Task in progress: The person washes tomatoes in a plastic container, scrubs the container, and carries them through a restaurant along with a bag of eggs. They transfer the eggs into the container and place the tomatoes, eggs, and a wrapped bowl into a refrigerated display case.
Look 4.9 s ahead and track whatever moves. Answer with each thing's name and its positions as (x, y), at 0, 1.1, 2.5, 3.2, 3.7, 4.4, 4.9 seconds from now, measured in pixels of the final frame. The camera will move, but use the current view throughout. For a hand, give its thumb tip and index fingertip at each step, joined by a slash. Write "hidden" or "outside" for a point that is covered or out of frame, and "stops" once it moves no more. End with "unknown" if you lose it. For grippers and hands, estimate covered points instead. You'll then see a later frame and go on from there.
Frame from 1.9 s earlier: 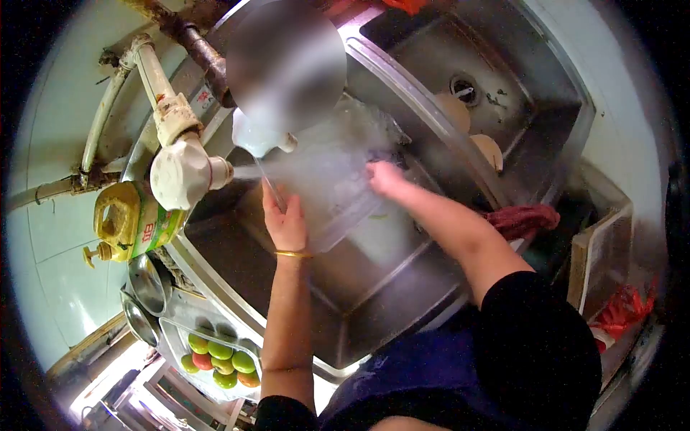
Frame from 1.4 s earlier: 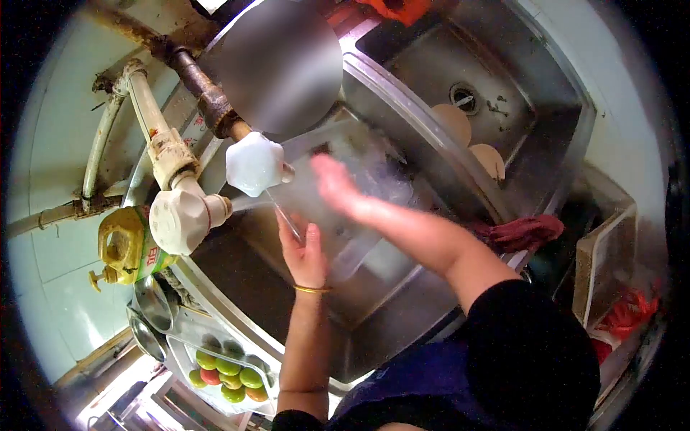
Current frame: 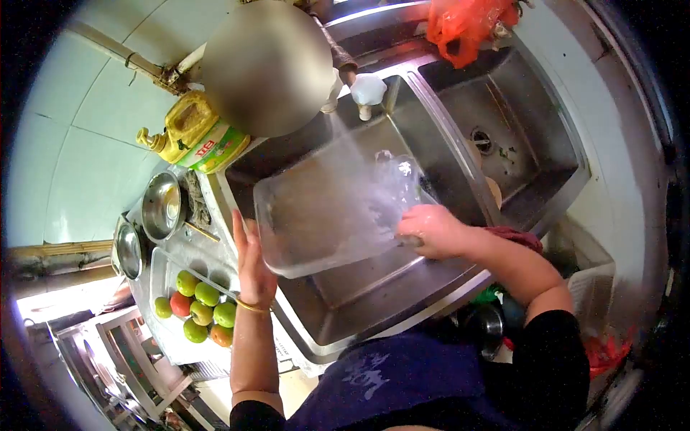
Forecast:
empty clear plastic container: (336, 213) (333, 171) (321, 161) (318, 179) (327, 196) (338, 181) (338, 163)
dark scouring cloth: (410, 238) (314, 141) hidden hidden hidden (435, 146) (394, 151)
left hand: (251, 237)/(245, 209) (263, 204)/(280, 218) (263, 212)/(280, 194) (254, 220)/(277, 228) (259, 226)/(280, 236) (286, 245)/(296, 219) (303, 212)/(292, 197)
right hand: (411, 244)/(407, 236) (296, 172)/(288, 162) (380, 105)/(379, 97) (300, 150)/(290, 138) (286, 199)/(277, 185) (448, 152)/(438, 125) (398, 156)/(400, 148)

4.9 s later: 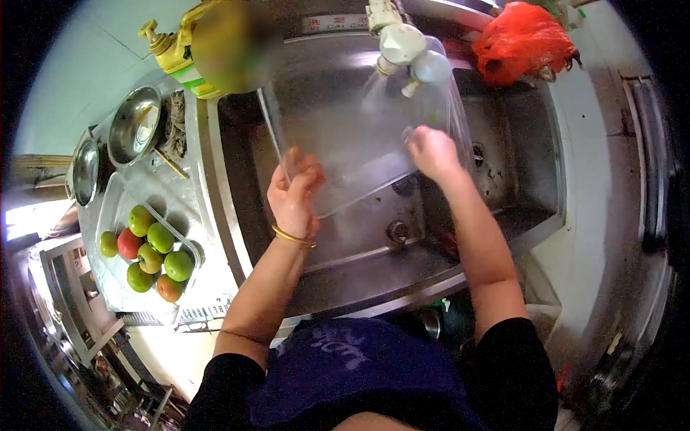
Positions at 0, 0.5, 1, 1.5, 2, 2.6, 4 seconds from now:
empty clear plastic container: (361, 129) (343, 130) (367, 134) (419, 144) (409, 135) (428, 163) (437, 132)
dark scouring cloth: (411, 138) (386, 152) (424, 157) (354, 147) (460, 102) hidden (366, 178)
left hand: (308, 171)/(295, 150) (297, 176)/(287, 156) (317, 181)/(311, 161) (360, 175)/(346, 140) (346, 176)/(334, 127) (353, 181)/(351, 139) (375, 127)/(354, 101)
right hand: (414, 144)/(417, 137) (388, 153)/(390, 149) (424, 163)/(432, 159) (366, 180)/(359, 157) (459, 118)/(457, 106) (386, 95)/(371, 74) (380, 177)/(377, 167)

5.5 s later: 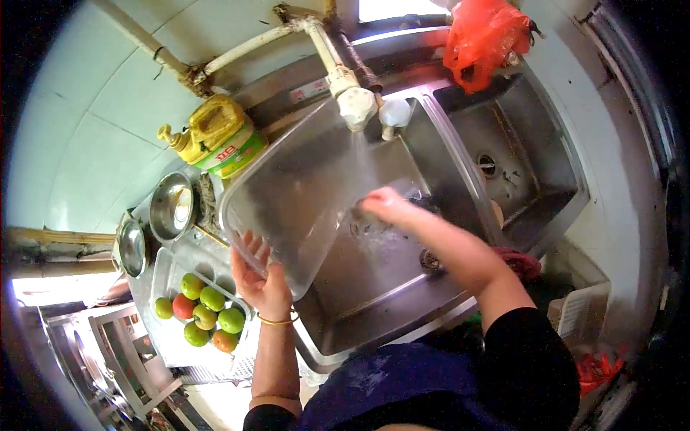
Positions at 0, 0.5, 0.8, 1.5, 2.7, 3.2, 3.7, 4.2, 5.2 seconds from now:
empty clear plastic container: (293, 199) (241, 239) (241, 303) (257, 386) outside outside outside outside outside
clear plastic container of tomatoes: (199, 307) (199, 307) (199, 307) (199, 307) (193, 340) (153, 397) outside outside outside
dark scouring cloth: (364, 219) (396, 166) (396, 166) hidden hidden hidden hidden hidden hidden
white faucet knob: (357, 106) (356, 105) (355, 121) (357, 98) hidden hidden hidden hidden hidden
left hand: (272, 264)/(235, 237) (229, 332)/(184, 316) (235, 374)/(200, 366) (266, 426)/(238, 417) outside outside outside outside outside
right hand: (362, 206)/(363, 211) (360, 132)/(353, 100) (341, 141)/(364, 115) (366, 261)/(349, 238) (231, 352)/(232, 354) (162, 404)/(158, 399) outside outside outside

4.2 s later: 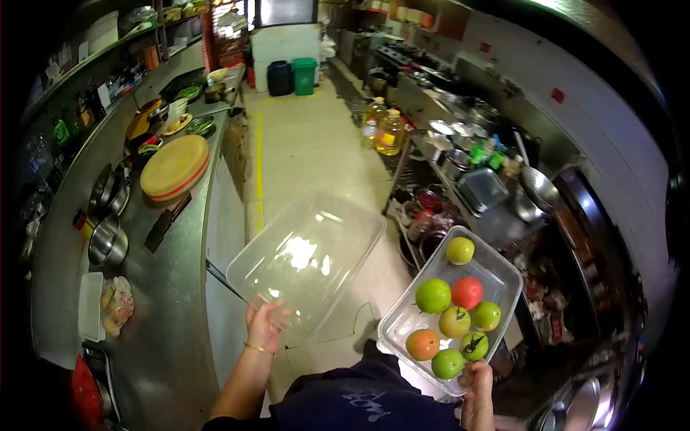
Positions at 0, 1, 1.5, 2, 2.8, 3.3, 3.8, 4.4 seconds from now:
empty clear plastic container: (307, 262) (269, 101) (257, 74) (260, 60) (242, 56) (236, 49) (220, 54) (204, 55)
clear plastic container of tomatoes: (453, 310) (354, 100) (322, 73) (306, 58) (272, 47) (259, 51) (232, 49) (212, 50)
left hand: (270, 306)/(261, 296) (259, 116)/(251, 119) (256, 80)/(247, 83) (256, 64)/(250, 68) (242, 57)/(237, 60) (235, 50)/(231, 53) (221, 54)/(217, 55) (206, 55)/(204, 56)
right hand: (471, 366)/(470, 360) (366, 98)/(363, 100) (335, 68)/(336, 69) (311, 52)/(311, 52) (280, 41)/(278, 42) (268, 44)/(268, 44) (241, 43)/(240, 44) (221, 45)/(221, 45)

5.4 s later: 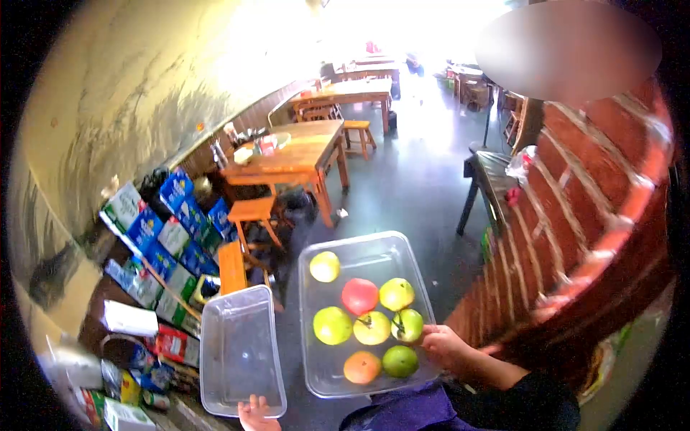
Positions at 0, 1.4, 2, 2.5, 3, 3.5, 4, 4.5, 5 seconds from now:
empty clear plastic container: (241, 351) (321, 131) (368, 101) (375, 96) (408, 86) (407, 82) (424, 77) (438, 75) (437, 72)
clear plastic container of tomatoes: (367, 315) (371, 123) (405, 105) (423, 95) (433, 90) (438, 82) (439, 76) (434, 71) (433, 70)
left hand: (241, 407)/(248, 401) (302, 136)/(307, 142) (355, 105)/(358, 108) (371, 99)/(370, 102) (402, 88)/(399, 90) (403, 81)/(400, 83) (420, 77)/(417, 78) (427, 72)/(428, 73) (426, 70)/(428, 72)
right hand: (424, 346)/(412, 338) (378, 133)/(378, 133) (411, 112)/(411, 112) (432, 100)/(430, 100) (440, 94)/(438, 94) (445, 84)/(443, 85) (444, 78)/(443, 78) (440, 73)/(439, 74) (439, 72)/(438, 72)

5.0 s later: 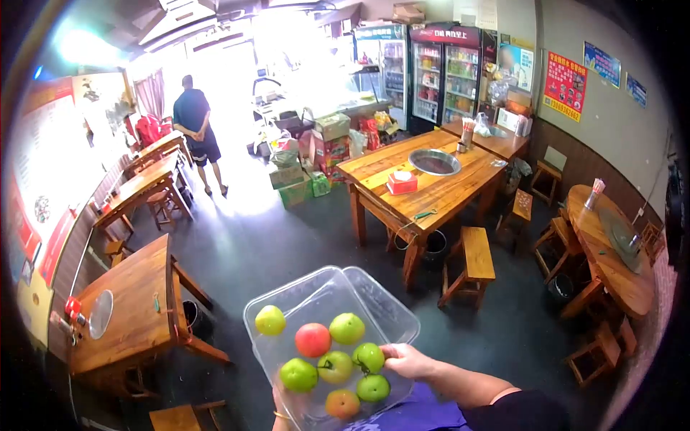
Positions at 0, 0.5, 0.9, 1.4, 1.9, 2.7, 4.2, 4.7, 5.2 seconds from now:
empty clear plastic container: (350, 325) (307, 217) (288, 174) (311, 142) (333, 122) (389, 114) (455, 110) (474, 122) (477, 123)
clear plastic container of tomatoes: (326, 350) (286, 218) (270, 177) (295, 135) (319, 117) (378, 104) (462, 131) (464, 123) (467, 116)
left hand: (283, 375)/(293, 369) (257, 247)/(268, 244) (248, 187)/(254, 188) (277, 143)/(281, 145) (305, 119)/(309, 122) (369, 109)/(371, 111) (444, 104)/(444, 105) (465, 114)/(466, 117) (467, 116)/(470, 118)
right hand: (385, 365)/(368, 357) (324, 221)/(313, 217) (295, 176)/(289, 175) (308, 137)/(307, 136) (327, 120)/(328, 119) (381, 106)/(382, 109) (456, 132)/(456, 133) (464, 125)/(465, 126) (489, 120)/(488, 122)

